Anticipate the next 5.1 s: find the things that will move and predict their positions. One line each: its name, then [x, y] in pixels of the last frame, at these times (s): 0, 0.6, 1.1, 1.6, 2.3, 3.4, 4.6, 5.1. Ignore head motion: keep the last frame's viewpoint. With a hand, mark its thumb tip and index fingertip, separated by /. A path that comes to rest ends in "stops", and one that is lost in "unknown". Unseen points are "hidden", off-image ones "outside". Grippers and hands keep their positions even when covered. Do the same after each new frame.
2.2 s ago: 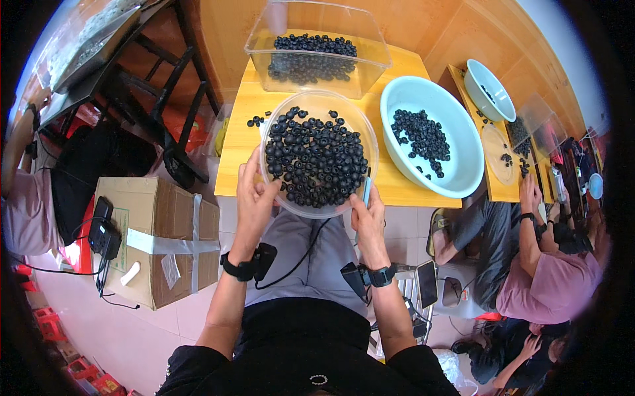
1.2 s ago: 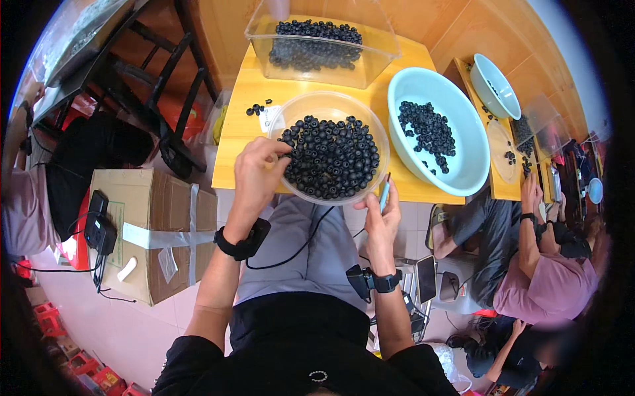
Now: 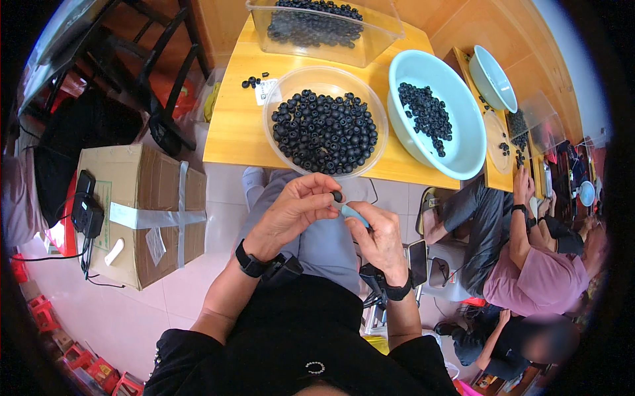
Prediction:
small knife with light blue handle: [352, 214] [353, 211] [349, 209] [389, 198] [356, 207] [409, 195] [356, 208] [353, 210]
small black bead: [336, 196] [335, 199] [332, 200] [329, 210] [332, 224] hidden hidden hidden
small black bead: hidden hidden hidden hidden hidden [317, 156] [340, 188] [339, 197]
left hand: [328, 196]/[335, 187] [325, 197]/[331, 189] [323, 196]/[326, 193] [322, 209]/[324, 202] [327, 222]/[331, 207] [317, 161]/[321, 149] [332, 188]/[339, 175] [330, 196]/[335, 186]
right hand: [347, 218]/[349, 210] [346, 217]/[351, 209] [342, 214]/[349, 205] [389, 203]/[390, 197] [333, 219]/[331, 213] [397, 193]/[399, 187] [354, 212]/[355, 199] [350, 216]/[352, 202]

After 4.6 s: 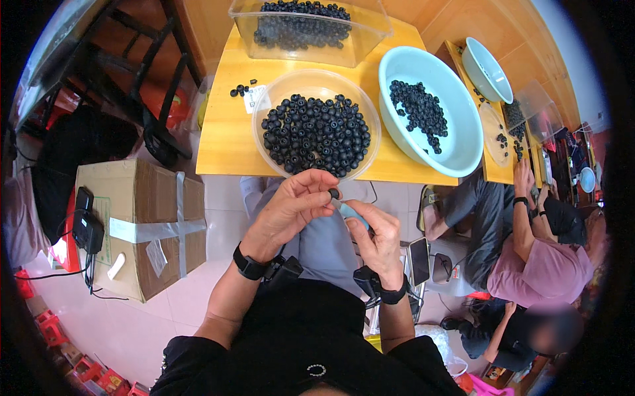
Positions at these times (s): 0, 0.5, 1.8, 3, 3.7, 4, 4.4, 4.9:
small knife with light blue handle: [351, 213] [349, 215] [364, 233] [369, 236] [418, 192] [383, 210] [371, 213] [376, 217]
small black bead: [333, 194] [333, 203] [346, 218] [350, 239] hidden hidden hidden hidden
small black bead: hidden hidden hidden hidden hidden hidden [325, 160] [343, 215]
left hand: [325, 194]/[332, 181] [324, 203]/[329, 192] [337, 218]/[339, 211] [341, 238]/[349, 222] [320, 174]/[320, 163] [320, 174]/[318, 166] [324, 165]/[323, 160] [341, 215]/[350, 200]
right hand: [349, 217]/[350, 203] [346, 222]/[347, 207] [362, 237]/[362, 224] [344, 246]/[346, 232] [401, 194]/[407, 182] [372, 211]/[375, 200] [362, 216]/[364, 207] [365, 220]/[367, 210]

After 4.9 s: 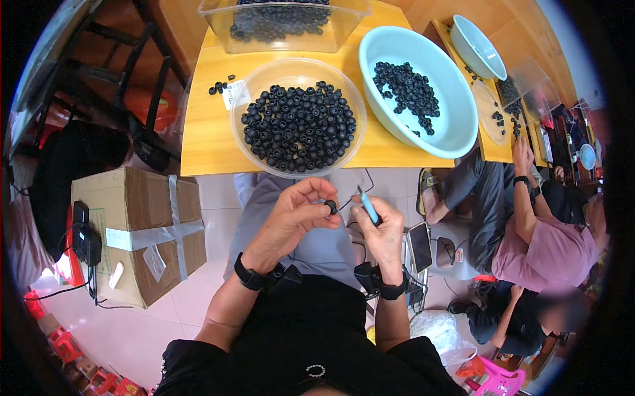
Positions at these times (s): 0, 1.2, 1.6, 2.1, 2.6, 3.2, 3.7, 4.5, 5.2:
small knife with light blue handle: [368, 206] [352, 219] [369, 197] [355, 228] [352, 226] [350, 218] [369, 205] [372, 211] [404, 191]
small black bead: [330, 207] [335, 207] [337, 228] [336, 212] [335, 213] [331, 208] [336, 217] [350, 214] hidden
left hand: [327, 208]/[336, 191] [329, 207]/[334, 196] [331, 223]/[335, 216] [329, 214]/[331, 207] [326, 215]/[329, 206] [326, 208]/[326, 203] [331, 219]/[332, 211] [338, 220]/[338, 209] [312, 146]/[311, 134]
right hand: [356, 210]/[358, 200] [346, 224]/[349, 213] [362, 205]/[366, 201] [349, 231]/[352, 224] [345, 230]/[350, 224] [343, 221]/[348, 217] [365, 212]/[368, 209] [346, 222]/[347, 210] [387, 188]/[396, 173]

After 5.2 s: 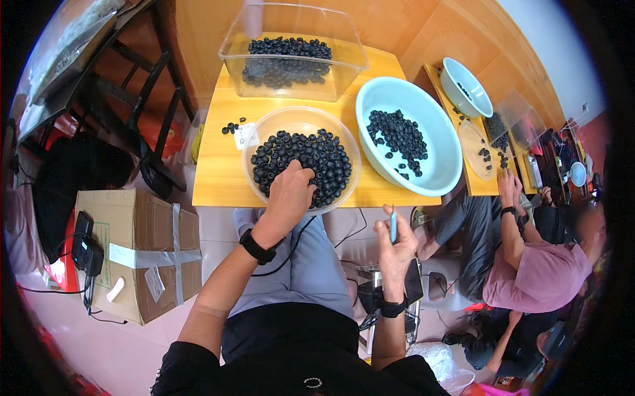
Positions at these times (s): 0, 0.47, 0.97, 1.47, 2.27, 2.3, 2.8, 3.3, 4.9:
small knife with light blue handle: [394, 226] [364, 238] [365, 239] [346, 251] [376, 228] [379, 228] [350, 253] [348, 253] [290, 265]
small black bead: hidden [321, 179] [327, 233] [330, 237] [336, 266] [334, 257] [334, 241] [333, 241] hidden
left hand: [313, 186]/[312, 175] [320, 184]/[319, 174] [323, 236]/[330, 224] [325, 237]/[328, 228] [330, 265]/[333, 255] [328, 260]/[332, 250] [326, 243]/[329, 235] [325, 243]/[328, 234] [259, 228]/[266, 223]
right hand: [379, 224]/[387, 210] [353, 237]/[354, 229] [359, 244]/[357, 235] [342, 254]/[343, 245] [375, 232]/[374, 230] [379, 233]/[377, 230] [345, 258]/[346, 250] [343, 258]/[344, 250] [292, 273]/[294, 261]

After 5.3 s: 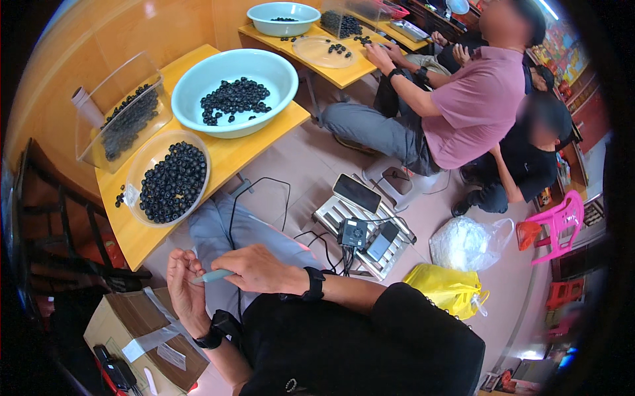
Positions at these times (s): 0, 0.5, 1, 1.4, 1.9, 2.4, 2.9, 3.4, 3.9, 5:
small knife with light blue handle: [213, 275] [217, 290] [226, 291] [228, 289] [220, 285] [224, 257] [234, 242] [228, 245] [219, 203] [213, 201]
small black bead: hidden hidden hidden hidden hidden hidden hidden hidden [175, 191] [193, 201]
left hand: [176, 261]/[180, 253] [183, 275]/[183, 261] [195, 271]/[197, 262] [200, 267]/[202, 259] [192, 259]/[195, 253] [178, 242]/[182, 237] [162, 201]/[158, 193] [171, 189]/[165, 184] [168, 195]/[168, 186] [186, 204]/[188, 196]
right hand: [227, 279]/[218, 269] [232, 289]/[223, 281] [239, 291]/[240, 286] [242, 289]/[239, 283] [235, 285]/[230, 278] [234, 261]/[223, 252] [235, 245]/[224, 235] [232, 247]/[224, 239] [217, 212]/[215, 200] [212, 207]/[210, 199]

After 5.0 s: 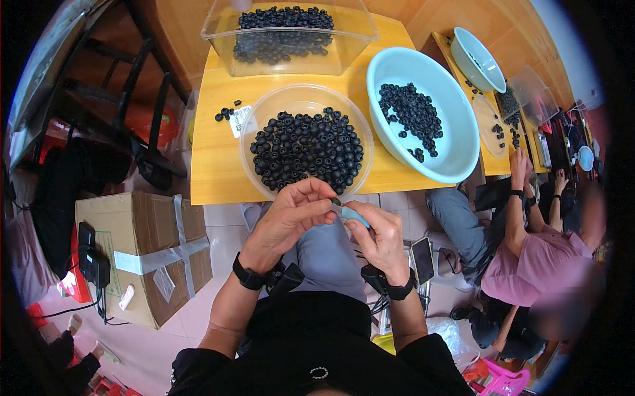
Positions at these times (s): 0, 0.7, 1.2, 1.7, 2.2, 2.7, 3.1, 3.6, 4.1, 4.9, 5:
small knife with light blue handle: [351, 215] [368, 210] [360, 211] [356, 219] [351, 223] [371, 195] [364, 220] [364, 223] [365, 227] [401, 208] [394, 209]
small black bead: [335, 203] [338, 208] [334, 226] [332, 214] [331, 212] [340, 238] [339, 225] [341, 233] [346, 234] hidden hidden
left hand: [327, 202]/[331, 192] [327, 208]/[331, 199] [329, 225]/[328, 213] [325, 214]/[326, 203] [321, 211]/[325, 202] [332, 238]/[337, 228] [333, 222]/[331, 207] [336, 233]/[334, 219] [340, 233]/[337, 220] [303, 171]/[302, 162] [303, 171]/[302, 163]
right hand: [347, 221]/[348, 209] [357, 218]/[358, 206] [333, 228]/[334, 219] [349, 225]/[349, 219] [344, 229]/[348, 224] [366, 202]/[370, 204] [341, 234]/[345, 215] [342, 233]/[340, 226] [340, 244]/[342, 230] [384, 206]/[385, 199] [378, 207]/[377, 201]

